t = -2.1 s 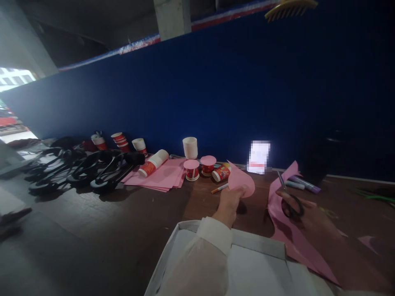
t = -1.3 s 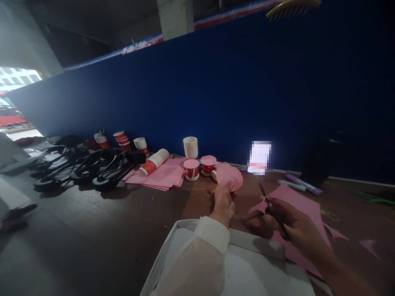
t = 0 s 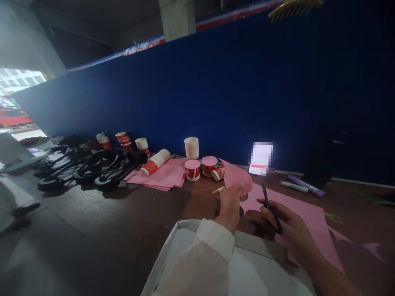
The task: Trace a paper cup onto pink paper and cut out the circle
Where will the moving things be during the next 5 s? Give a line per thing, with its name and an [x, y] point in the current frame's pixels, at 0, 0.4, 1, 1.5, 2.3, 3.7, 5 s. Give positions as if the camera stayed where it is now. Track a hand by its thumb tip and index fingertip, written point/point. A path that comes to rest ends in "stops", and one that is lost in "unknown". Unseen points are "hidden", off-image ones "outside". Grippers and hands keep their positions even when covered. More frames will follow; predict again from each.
round pink paper cutout: [238, 178] [242, 181] [244, 182] [245, 183] [242, 182] stops
left hand: [247, 181]/[241, 185] [250, 185]/[245, 190] [251, 187]/[245, 191] [252, 188]/[248, 191] [250, 186]/[245, 190] [249, 189]/[247, 191] [252, 188]/[246, 192]

